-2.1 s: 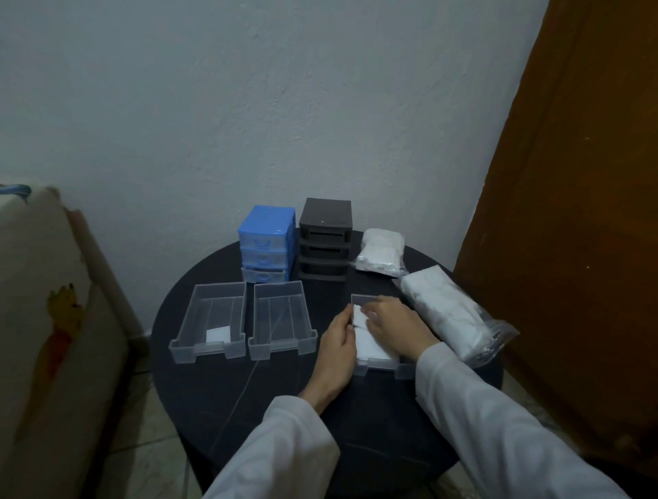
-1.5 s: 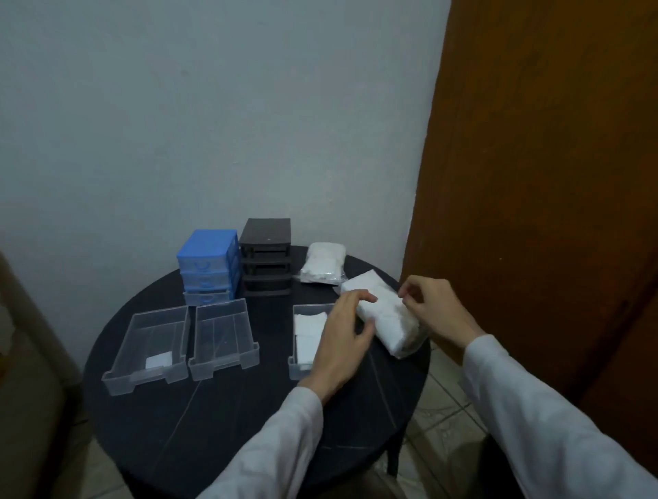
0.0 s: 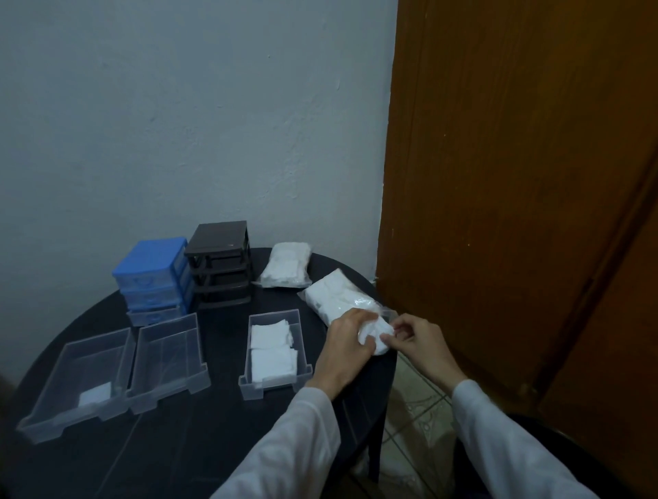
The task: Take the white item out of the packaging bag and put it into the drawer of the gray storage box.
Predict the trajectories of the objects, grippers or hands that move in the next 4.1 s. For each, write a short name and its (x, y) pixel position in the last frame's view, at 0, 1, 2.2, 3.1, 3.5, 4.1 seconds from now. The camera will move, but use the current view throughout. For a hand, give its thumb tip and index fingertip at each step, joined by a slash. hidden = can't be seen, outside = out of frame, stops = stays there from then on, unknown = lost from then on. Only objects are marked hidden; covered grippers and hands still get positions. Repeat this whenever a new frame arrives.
long clear bag of white pads: (341, 302) (343, 303) (315, 321) stops
stack of white gauze pads: (376, 333) (402, 332) (308, 320) (280, 354) (275, 354) (275, 359)
left hand: (371, 331)/(376, 309) (374, 335)/(389, 307) (247, 330)/(259, 307) (249, 341)/(255, 318) stops
right hand: (381, 334)/(385, 326) (411, 327)/(410, 325) (310, 311)/(307, 303) (279, 339)/(277, 334) (269, 340)/(265, 336) (244, 383)/(250, 340)

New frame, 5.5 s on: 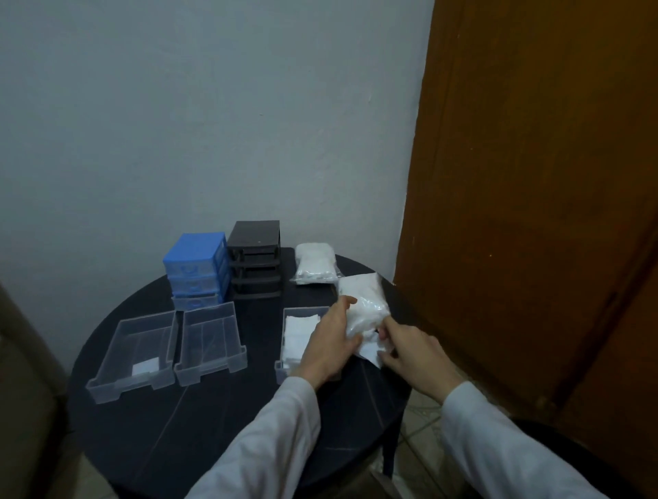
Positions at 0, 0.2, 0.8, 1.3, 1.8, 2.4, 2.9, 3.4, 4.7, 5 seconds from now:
long clear bag of white pads: (365, 307) (368, 304) (372, 301) (370, 299) (371, 297) (375, 298) (373, 298) (375, 299) (367, 303) (367, 303)
stack of white gauze pads: (370, 349) (372, 348) (383, 338) (390, 335) (400, 339) (406, 342) (405, 343) (427, 324) (306, 317) (303, 320)
left hand: (364, 331)/(359, 300) (359, 323)/(357, 301) (372, 326)/(373, 305) (369, 324)/(372, 304) (382, 327)/(380, 313) (381, 326)/(380, 315) (382, 324)/(380, 315) (390, 324)/(384, 314) (288, 327)/(285, 305) (288, 327)/(285, 306)
right hand: (375, 346)/(374, 329) (379, 339)/(378, 321) (384, 329)/(385, 335) (398, 337)/(403, 320) (407, 333)/(411, 328) (420, 334)/(424, 326) (408, 334)/(415, 319) (430, 314)/(426, 307) (308, 305)/(305, 296) (302, 311)/(299, 309)

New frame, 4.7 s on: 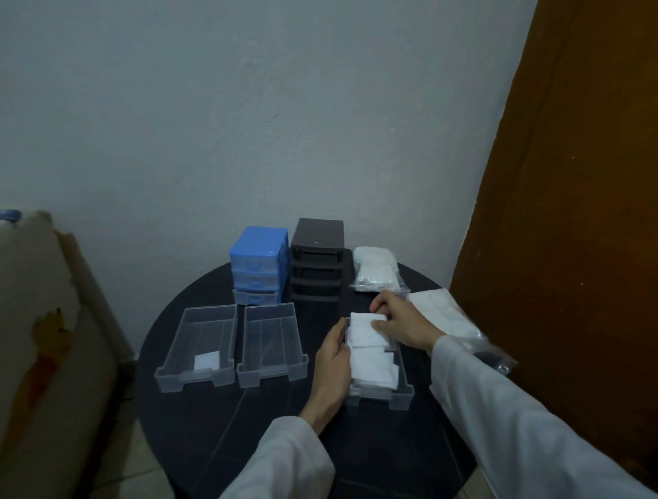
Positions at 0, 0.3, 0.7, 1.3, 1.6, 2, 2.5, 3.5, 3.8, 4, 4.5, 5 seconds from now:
stack of white gauze pads: hidden hidden hidden hidden hidden hidden hidden (464, 363) (490, 364) (501, 352) (487, 286) (441, 233)
left hand: (350, 340)/(347, 315) (349, 340)/(347, 316) (343, 343)/(343, 317) (344, 343)/(345, 318) (343, 344)/(343, 318) (343, 331)/(342, 303) (453, 354)/(466, 356) (456, 367)/(457, 332) (458, 367)/(471, 338) (468, 357)/(479, 336) (487, 301)/(496, 288) (443, 243)/(436, 229)
right hand: (372, 319)/(369, 308) (366, 324)/(362, 322) (358, 337)/(354, 322) (351, 352)/(352, 321) (348, 356)/(351, 326) (373, 326)/(366, 307) (483, 338)/(476, 343) (475, 365)/(473, 347) (502, 363)/(498, 347) (517, 343)/(512, 330) (494, 269)/(500, 266) (437, 249)/(434, 230)

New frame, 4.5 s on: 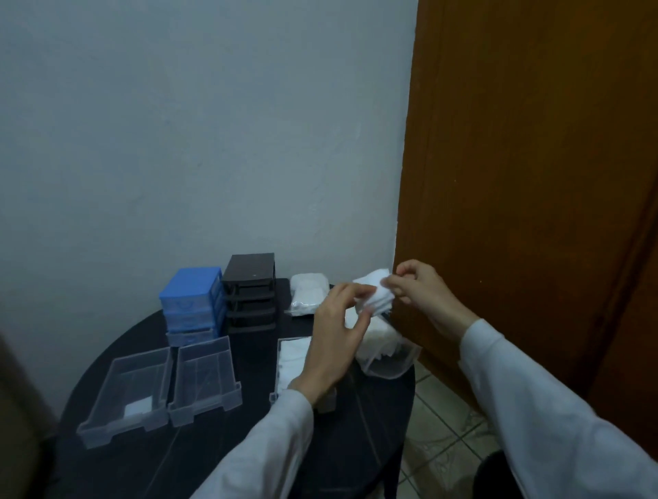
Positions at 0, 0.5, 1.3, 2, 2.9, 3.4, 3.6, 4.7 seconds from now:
stack of white gauze pads: (375, 291) (322, 248) (310, 262) (312, 290) (287, 339) stops
thin bunch of white gauze pads: hidden hidden hidden (283, 289) (258, 329) (251, 326) (253, 323) (301, 367)
left hand: (374, 303)/(378, 292) (332, 261)/(325, 251) (316, 262)/(314, 251) (276, 286)/(268, 279) (244, 321)/(250, 313) (238, 319)/(242, 311) (239, 316)/(244, 308) (301, 353)/(311, 346)
right hand: (381, 277)/(386, 274) (328, 267)/(327, 252) (316, 262)/(316, 254) (331, 285)/(335, 284) (298, 325)/(286, 326) (288, 330)/(289, 334) (280, 350)/(282, 327) (318, 321)/(309, 318)

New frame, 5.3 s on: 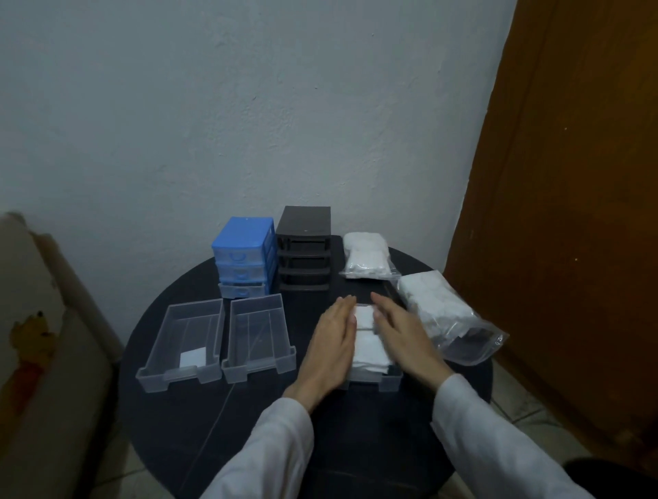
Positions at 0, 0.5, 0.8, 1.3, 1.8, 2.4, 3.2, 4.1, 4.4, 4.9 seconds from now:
long clear bag of white pads: (446, 314) (446, 314) (446, 314) (451, 309) (448, 310) (475, 299) (485, 283) (475, 302) (472, 297) (459, 320)
clear plastic drawer: (368, 347) (368, 347) (368, 347) (366, 342) (348, 308) (343, 310) stops
stack of white gauze pads: (364, 318) (364, 318) (364, 318) (365, 312) (344, 287) stops
thin bunch of white gauze pads: (369, 350) (369, 350) (369, 350) (383, 348) (362, 315) (347, 311) stops
left hand: (356, 310)/(356, 291) (355, 333)/(349, 302) (357, 327)/(350, 302) (383, 333)/(377, 304) (364, 303)/(357, 280) (435, 276)/(426, 258) (437, 283)/(445, 253) (439, 285)/(445, 276) (428, 273)/(436, 269) (426, 297)/(432, 300)
right hand: (375, 307)/(370, 288) (362, 333)/(362, 305) (362, 330)/(362, 303) (414, 300)/(411, 273) (424, 308)/(442, 278) (440, 285)/(460, 254) (463, 269)/(453, 249) (456, 286)/(445, 278) (451, 285)/(443, 281) (441, 297)/(440, 295)

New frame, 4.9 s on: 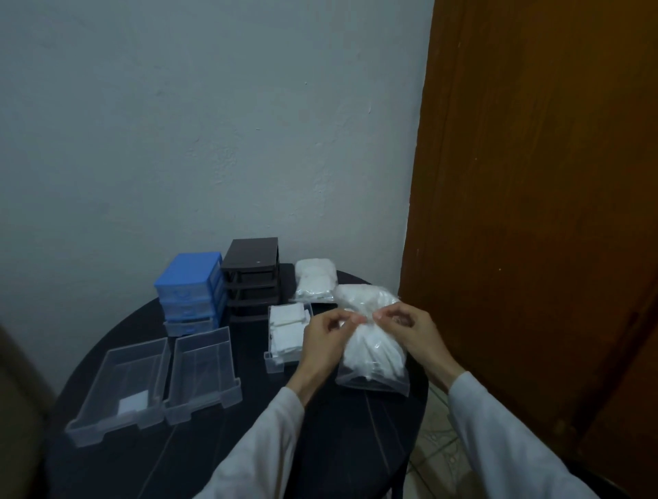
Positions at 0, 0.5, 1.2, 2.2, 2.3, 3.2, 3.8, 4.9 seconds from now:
long clear bag of white pads: (370, 334) (372, 362) (382, 370) (386, 361) (384, 361) (364, 341) (362, 339) (371, 353)
clear plastic drawer: (203, 374) (203, 374) (203, 374) (203, 374) (203, 374) (203, 374) (203, 374) (262, 415)
stack of white gauze pads: hidden hidden hidden hidden hidden (392, 367) (409, 367) (307, 373)
left hand: (360, 317)/(365, 319) (357, 331)/(362, 336) (375, 357)/(379, 353) (386, 364)/(396, 347) (385, 361)/(396, 346) (378, 373)/(381, 336) (380, 369)/(380, 330) (245, 404)/(267, 382)
right hand: (373, 315)/(373, 314) (377, 338)/(367, 333) (389, 356)/(379, 351) (416, 360)/(409, 357) (405, 381)/(400, 377) (399, 375)/(402, 368) (415, 351)/(411, 350) (313, 356)/(309, 344)

